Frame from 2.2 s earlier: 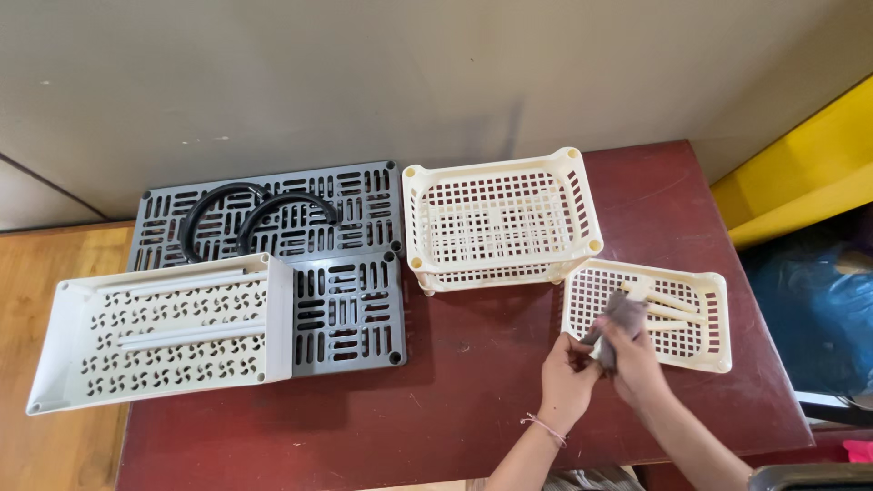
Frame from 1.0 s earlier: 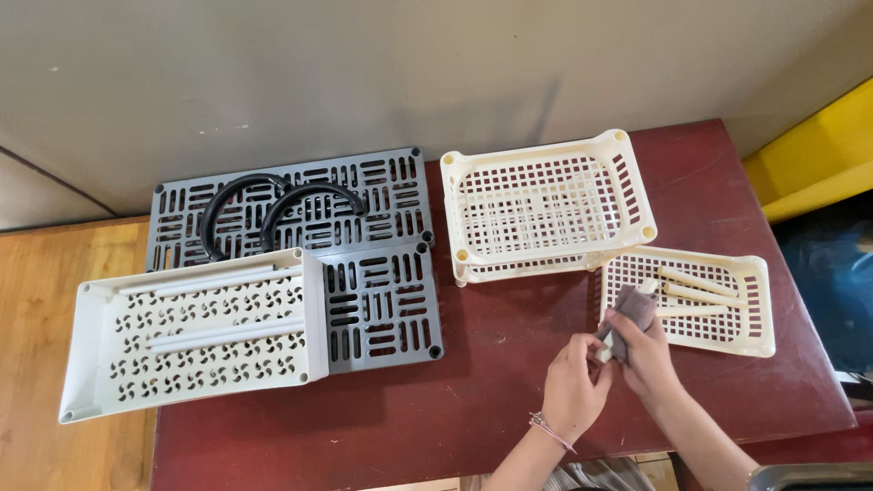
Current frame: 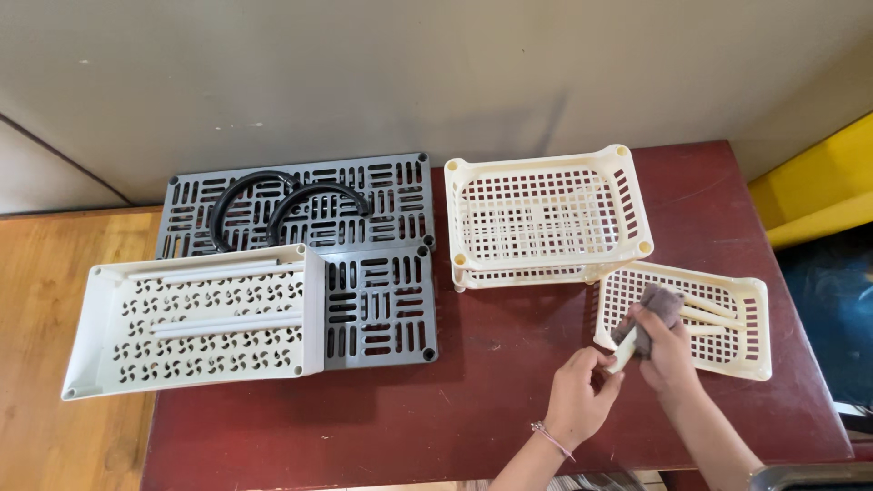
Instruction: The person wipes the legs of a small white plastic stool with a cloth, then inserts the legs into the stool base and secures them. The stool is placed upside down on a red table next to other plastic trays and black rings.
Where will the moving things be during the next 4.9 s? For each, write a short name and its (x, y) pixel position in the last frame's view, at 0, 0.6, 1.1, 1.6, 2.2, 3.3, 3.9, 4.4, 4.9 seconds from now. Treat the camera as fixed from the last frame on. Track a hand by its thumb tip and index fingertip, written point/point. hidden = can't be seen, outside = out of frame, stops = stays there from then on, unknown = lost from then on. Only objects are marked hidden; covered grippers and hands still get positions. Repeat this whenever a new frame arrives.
grey cloth: (653, 312) (703, 303) (680, 308) (678, 307) (643, 324) (665, 306) (649, 303) (605, 322) (569, 339)
cream plastic stool leg: (633, 336) (660, 339) (657, 336) (657, 336) (644, 318) (646, 339) (632, 345) (590, 332) (578, 326)
left hand: (620, 375)/(608, 367) (639, 369)/(629, 362) (645, 369)/(634, 363) (647, 367)/(635, 362) (632, 361)/(621, 355) (636, 370)/(626, 366) (623, 377)/(616, 381) (572, 360)/(571, 368) (557, 367)/(540, 354)
right hand: (639, 310)/(639, 306) (686, 297)/(689, 293) (671, 303)/(666, 301) (665, 301)/(665, 295) (627, 324)/(627, 318) (655, 300)/(651, 299) (651, 293)/(635, 301) (594, 312)/(590, 311) (584, 316)/(560, 338)

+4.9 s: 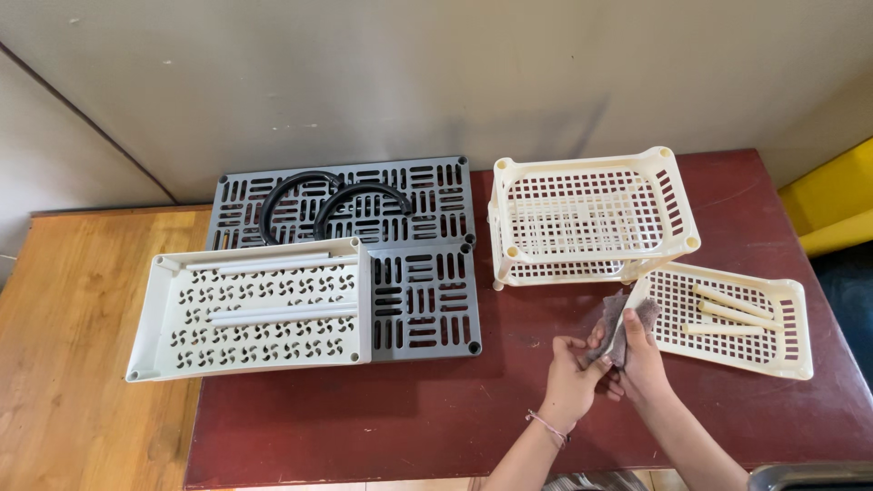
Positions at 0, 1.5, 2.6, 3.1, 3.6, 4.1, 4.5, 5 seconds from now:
grey cloth: (618, 330) (613, 355) (583, 327) (626, 326) (666, 359) (680, 319) (681, 337) (657, 361)
cream plastic stool leg: (625, 318) (598, 349) (557, 336) (591, 339) (650, 354) (603, 274) (592, 233) (582, 235)
left hand: (604, 358)/(585, 347) (592, 337)/(590, 327) (536, 332)/(533, 327) (572, 335)/(565, 335) (639, 343)/(629, 336) (572, 280)/(568, 277) (577, 249)/(566, 230) (669, 306)/(679, 287)
right hand: (633, 308)/(608, 330) (613, 347)/(592, 349) (567, 343)/(569, 332) (615, 313)/(612, 321) (662, 331)/(651, 361) (673, 300)/(667, 310) (667, 326)/(669, 327) (651, 373)/(656, 354)

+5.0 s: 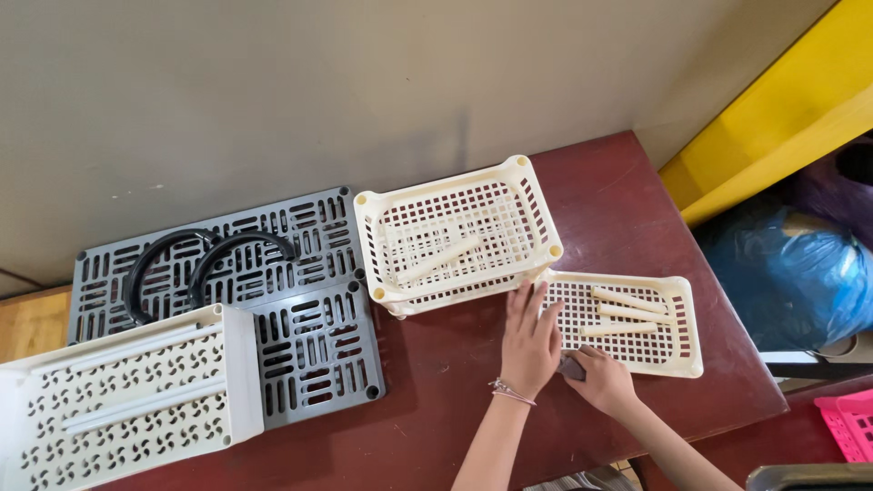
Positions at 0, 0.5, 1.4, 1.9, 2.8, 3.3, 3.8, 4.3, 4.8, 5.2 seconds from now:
grey cloth: (573, 366) (609, 349) (593, 335) (584, 324) (544, 336) (518, 312) (514, 319) (527, 323) (585, 306) (599, 320)
cream plastic stool leg: (619, 329) (619, 329) (566, 341) (569, 349) (535, 343) (506, 341) (505, 348) (525, 345) (570, 340) (600, 319)
left hand: (556, 322)/(560, 303) (579, 378)/(582, 364) (562, 368)/(550, 365) (574, 381)/(559, 370) (534, 374)/(527, 375) (500, 373)/(491, 369) (498, 363)/(498, 365) (521, 370)/(517, 372) (566, 375)/(555, 351) (592, 351)/(577, 347)
right hand: (569, 380)/(572, 358) (628, 356)/(611, 335) (620, 311)/(585, 307) (595, 304)/(586, 298) (551, 304)/(538, 308) (524, 293)/(529, 281) (537, 285)/(509, 293) (549, 275)/(518, 300) (594, 286)/(588, 288) (611, 294)/(594, 307)

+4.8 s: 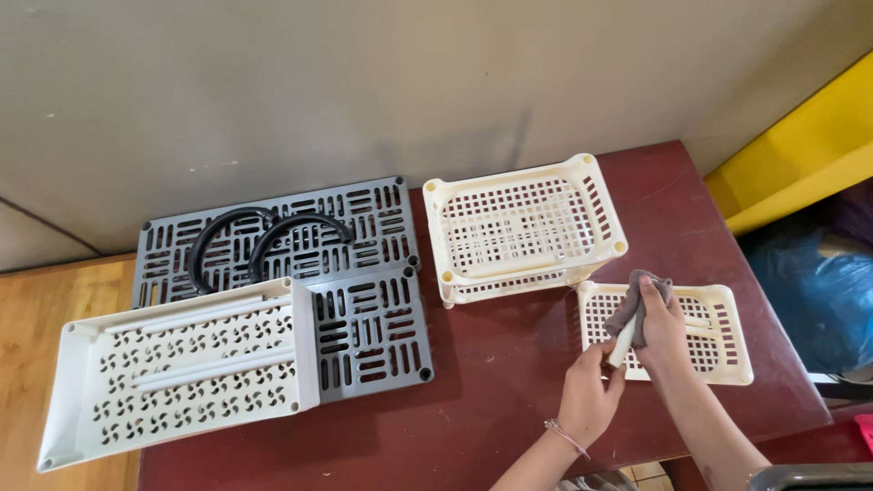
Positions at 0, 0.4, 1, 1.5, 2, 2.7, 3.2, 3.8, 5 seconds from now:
grey cloth: (637, 303) (650, 317) (661, 316) (664, 312) (676, 308) (665, 315) (645, 316) (617, 328) (616, 301)
cream plastic stool leg: (628, 333) (656, 314) (669, 311) (671, 320) (665, 327) (658, 340) (639, 338) (623, 318) (604, 325)
left hand: (624, 366)/(612, 343) (648, 346)/(630, 342) (655, 345)/(640, 341) (660, 346)/(644, 343) (648, 347)/(642, 345) (650, 363)/(637, 360) (633, 363)/(620, 359) (608, 355)/(595, 352) (597, 356)/(585, 352)
right hand: (648, 283)/(641, 285) (664, 292)/(643, 305) (677, 291)/(662, 294) (685, 288)/(671, 292) (706, 281)/(680, 289) (687, 293)/(670, 295) (668, 291)/(650, 295) (638, 305)/(626, 301) (629, 279)/(619, 284)

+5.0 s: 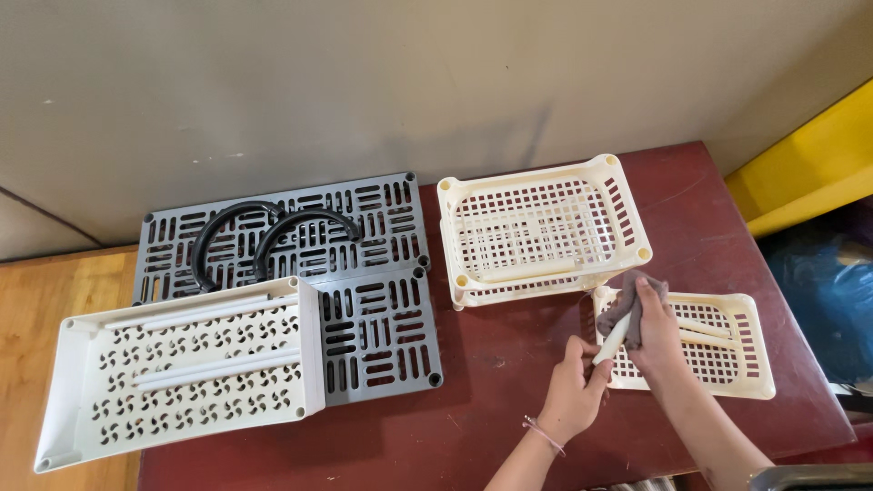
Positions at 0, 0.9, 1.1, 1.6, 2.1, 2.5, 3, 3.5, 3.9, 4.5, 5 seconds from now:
grey cloth: (629, 307) (625, 315) (639, 310) (630, 321) (619, 327) (639, 315) (644, 312) (632, 318) (644, 307) (650, 306) (643, 318)
cream plastic stool leg: (618, 331) (629, 318) (632, 333) (622, 334) (628, 322) (632, 335) (631, 336) (630, 337) (632, 330) (635, 334) (638, 338)
left hand: (609, 363)/(597, 359) (620, 355)/(611, 341) (618, 354)/(620, 363) (614, 360)/(596, 356) (613, 357)/(600, 349) (627, 356)/(622, 359) (624, 358)/(616, 359) (619, 353)/(617, 360) (622, 352)/(618, 360) (626, 356)/(623, 361) (632, 364)/(618, 361)
right hand: (644, 285)/(633, 289) (655, 285)/(634, 292) (665, 280)/(644, 290) (655, 295)/(635, 302) (642, 298)/(629, 303) (661, 286)/(641, 298) (662, 281)/(649, 288) (655, 283)/(629, 301) (671, 275)/(648, 287) (673, 272)/(654, 285) (674, 286)/(650, 296)

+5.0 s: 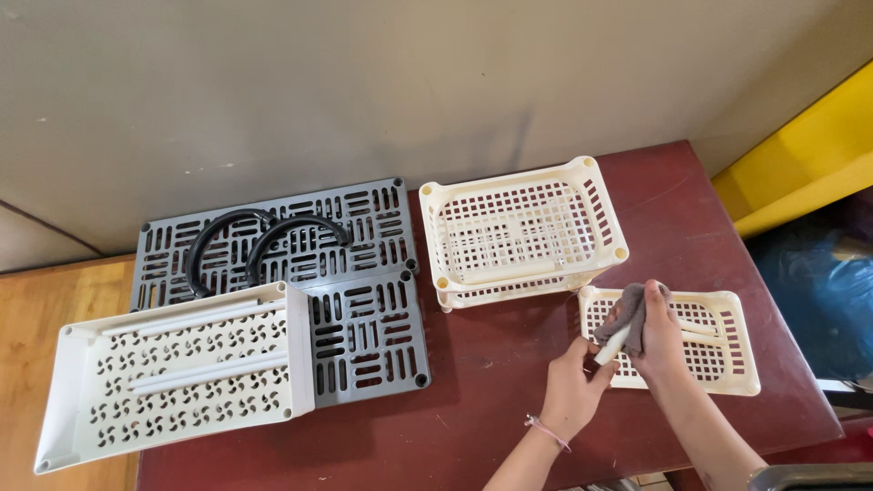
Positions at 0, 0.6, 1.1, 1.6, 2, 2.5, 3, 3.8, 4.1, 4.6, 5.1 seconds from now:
grey cloth: (626, 316) (633, 321) (627, 320) (631, 327) (611, 331) (601, 322) (585, 326) (625, 315) (625, 326) (633, 335) (633, 350)
cream plastic stool leg: (619, 336) (642, 315) (639, 305) (639, 317) (608, 348) (572, 346) (571, 346) (599, 344) (634, 317) (639, 323) (625, 324)
left hand: (614, 362)/(601, 359) (626, 348)/(627, 346) (617, 341)/(625, 341) (621, 355)/(611, 354) (583, 364)/(599, 388) (558, 370)/(547, 373) (556, 363)/(560, 385) (590, 368)/(574, 370) (611, 352)/(609, 358) (627, 360)/(625, 360) (620, 328)/(601, 309)
right hand: (655, 283)/(632, 294) (654, 291)/(636, 298) (644, 292)/(631, 299) (634, 304)/(629, 303) (637, 299)/(612, 311) (609, 294)/(607, 300) (597, 298)/(594, 303) (651, 283)/(636, 292) (636, 298)/(627, 309) (633, 305)/(632, 311) (636, 309)/(618, 331)

